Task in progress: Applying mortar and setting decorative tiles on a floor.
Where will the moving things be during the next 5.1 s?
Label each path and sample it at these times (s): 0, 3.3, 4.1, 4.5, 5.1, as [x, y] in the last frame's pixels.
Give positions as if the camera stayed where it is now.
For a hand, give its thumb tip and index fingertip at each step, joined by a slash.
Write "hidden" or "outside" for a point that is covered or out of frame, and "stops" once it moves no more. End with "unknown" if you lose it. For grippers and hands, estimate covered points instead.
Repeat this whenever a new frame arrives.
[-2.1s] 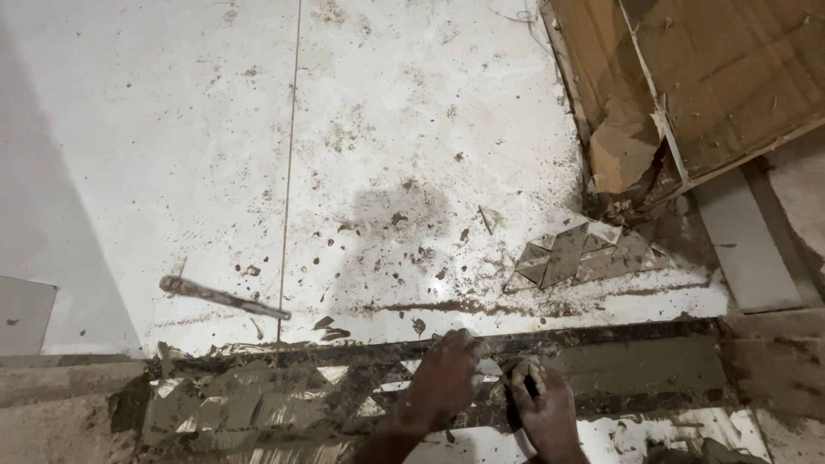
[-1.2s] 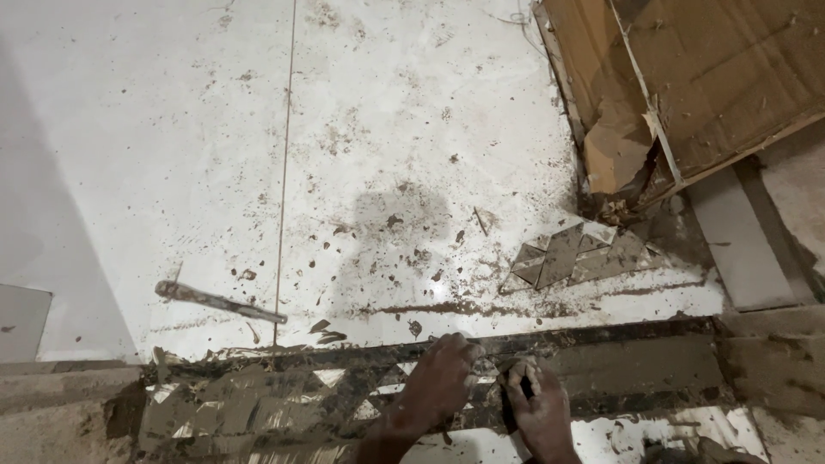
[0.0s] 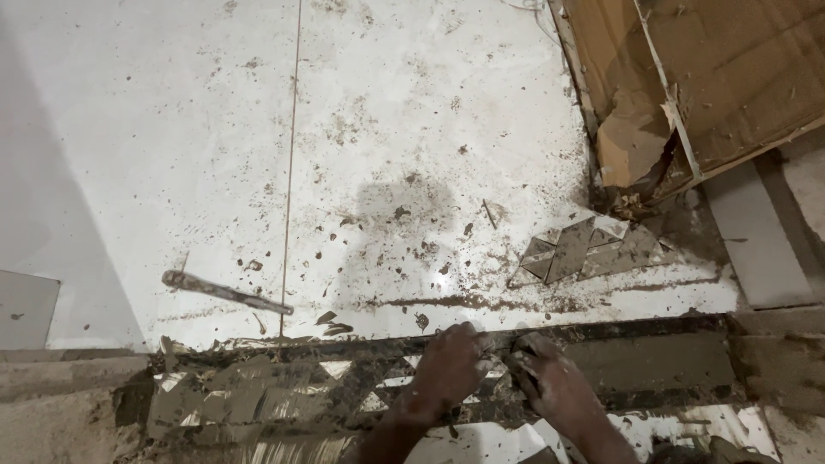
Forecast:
left hand: [490, 368]/[482, 342] [460, 354]/[466, 359] [472, 386]/[471, 360] [474, 386]/[471, 368] [464, 394]/[469, 366]
right hand: [514, 371]/[516, 340] [529, 424]/[529, 413] [494, 387]/[499, 367] [504, 392]/[523, 367] [496, 396]/[503, 369]

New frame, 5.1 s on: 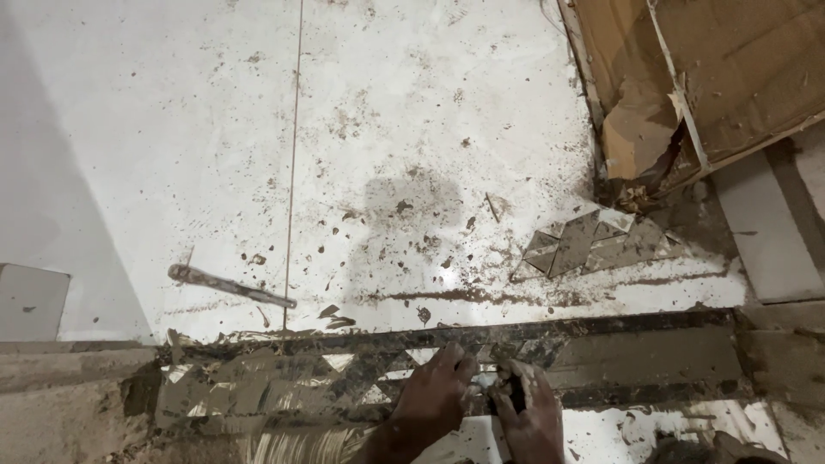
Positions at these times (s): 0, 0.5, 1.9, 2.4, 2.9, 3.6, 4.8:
left hand: [463, 388]/[469, 360] [458, 380]/[471, 353] [454, 367]/[463, 352] [458, 370]/[463, 354] [462, 370]/[458, 362] [476, 341]/[468, 335] [467, 360]/[466, 353]
right hand: [496, 390]/[503, 363] [482, 381]/[503, 363] [491, 379]/[513, 354] [491, 376]/[505, 358] [488, 374]/[501, 361] [491, 390]/[493, 369] [505, 359]/[506, 339]

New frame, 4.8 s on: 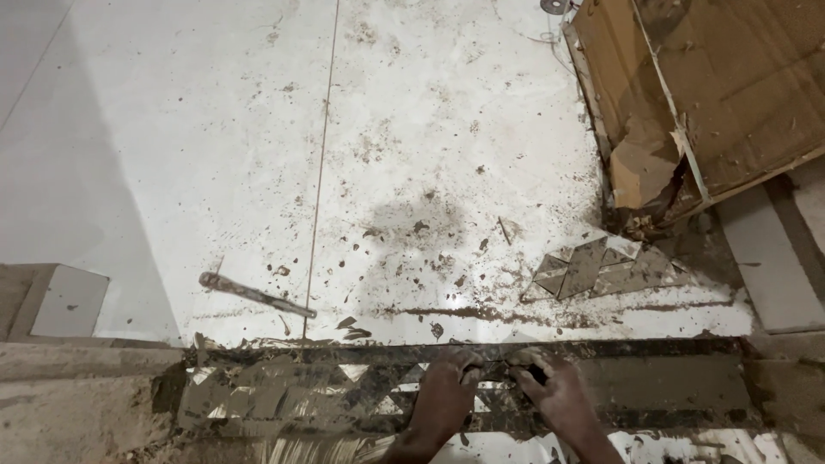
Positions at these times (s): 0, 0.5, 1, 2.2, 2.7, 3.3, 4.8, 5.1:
left hand: [477, 374]/[476, 368] [493, 378]/[493, 361] [488, 380]/[488, 365] [489, 380]/[494, 366] [498, 370]/[488, 365] [488, 387]/[494, 368] [499, 409]/[491, 360] [489, 397]/[490, 360]
right hand: [513, 376]/[515, 357] [512, 376]/[534, 349] [511, 372]/[516, 366] [513, 372]/[532, 357] [513, 371]/[523, 358] [529, 365]/[528, 336] [549, 401]/[535, 351] [511, 376]/[523, 363]

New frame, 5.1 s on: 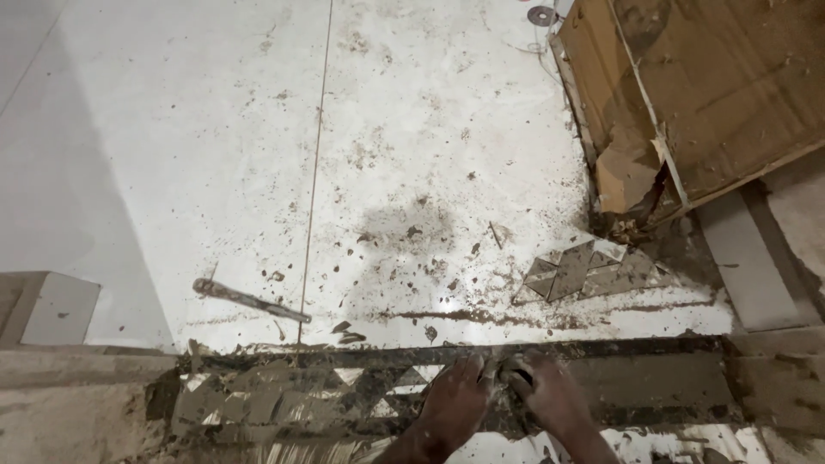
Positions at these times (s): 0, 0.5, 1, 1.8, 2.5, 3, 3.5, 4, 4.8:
small white triangular tile: [500, 233] [500, 233] [500, 233] [500, 233] [500, 233] [500, 233] [500, 233] [503, 230] [523, 365]
left hand: [486, 399]/[486, 362] [475, 401]/[482, 374] [442, 373]/[448, 353] [436, 381]/[445, 360] [420, 364]/[425, 352] [422, 363]/[421, 350] [414, 340]/[426, 353] [419, 360]/[417, 353] [414, 371]/[420, 353]
right hand: [507, 378]/[518, 365] [500, 372]/[512, 360] [498, 369]/[517, 378] [502, 376]/[522, 369] [498, 380]/[519, 370] [528, 350]/[535, 340] [520, 305]/[521, 278] [493, 238]/[503, 232] [514, 376]/[526, 360]

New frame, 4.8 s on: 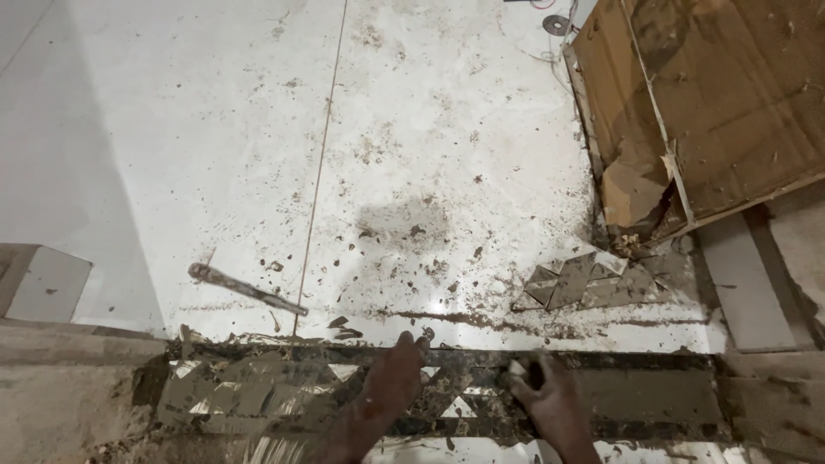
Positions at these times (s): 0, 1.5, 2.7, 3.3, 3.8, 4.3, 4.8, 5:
small white triangular tile: [517, 369] [507, 378] stops
left hand: [408, 368]/[415, 350] [489, 373]/[498, 363] [485, 373]/[490, 362] [490, 370]/[493, 362] [494, 370]/[492, 369] [505, 385]/[498, 358] [493, 397]/[493, 353] [482, 402]/[485, 369]
right hand: [508, 379]/[521, 364] [528, 369]/[523, 363] [527, 373]/[531, 362] [521, 376]/[543, 364] [535, 392]/[536, 377] [539, 435]/[548, 409] [526, 437]/[543, 407] [522, 441]/[534, 408]

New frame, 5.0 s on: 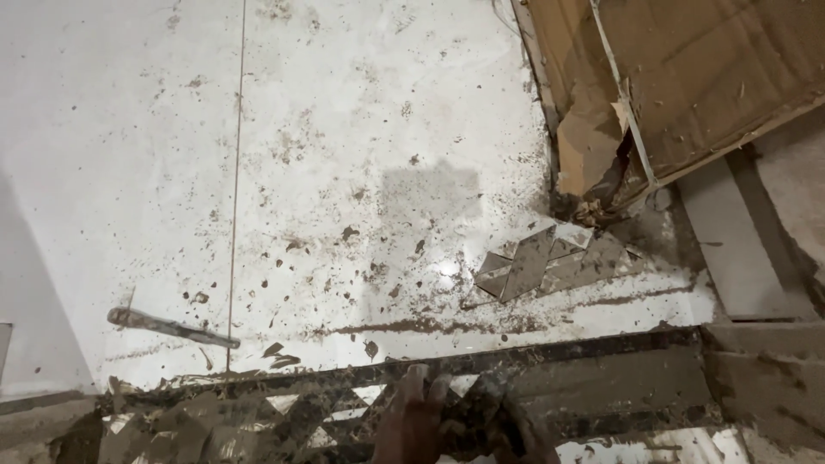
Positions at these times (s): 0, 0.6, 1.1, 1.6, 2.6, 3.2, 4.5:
left hand: [440, 415]/[440, 379] [439, 383]/[448, 375] [419, 387]/[422, 375] [403, 408]/[385, 375] [406, 438]/[398, 409] [413, 436]/[398, 387] [416, 428]/[408, 401]
right hand: [500, 438]/[511, 400] [508, 463]/[512, 432] [507, 430]/[500, 411] [460, 400]/[470, 375] [456, 400]/[464, 370] [453, 402]/[459, 374] [469, 413]/[471, 383]

